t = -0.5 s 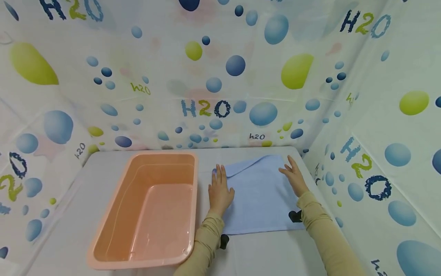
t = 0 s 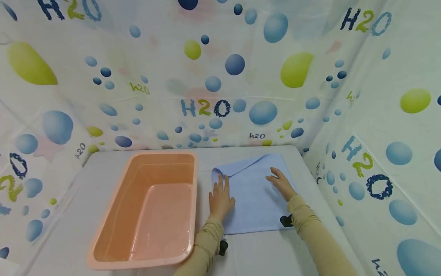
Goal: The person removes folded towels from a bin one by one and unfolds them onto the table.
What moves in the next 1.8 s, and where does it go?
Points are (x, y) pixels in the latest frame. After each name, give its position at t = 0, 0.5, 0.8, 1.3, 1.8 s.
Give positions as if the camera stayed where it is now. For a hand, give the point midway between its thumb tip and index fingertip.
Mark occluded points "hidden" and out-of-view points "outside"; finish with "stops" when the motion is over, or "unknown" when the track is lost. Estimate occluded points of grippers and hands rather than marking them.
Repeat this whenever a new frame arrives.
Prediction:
left hand: (225, 187) (228, 209) (228, 215) stops
right hand: (264, 172) (243, 174) (239, 173) (238, 168) (232, 159)

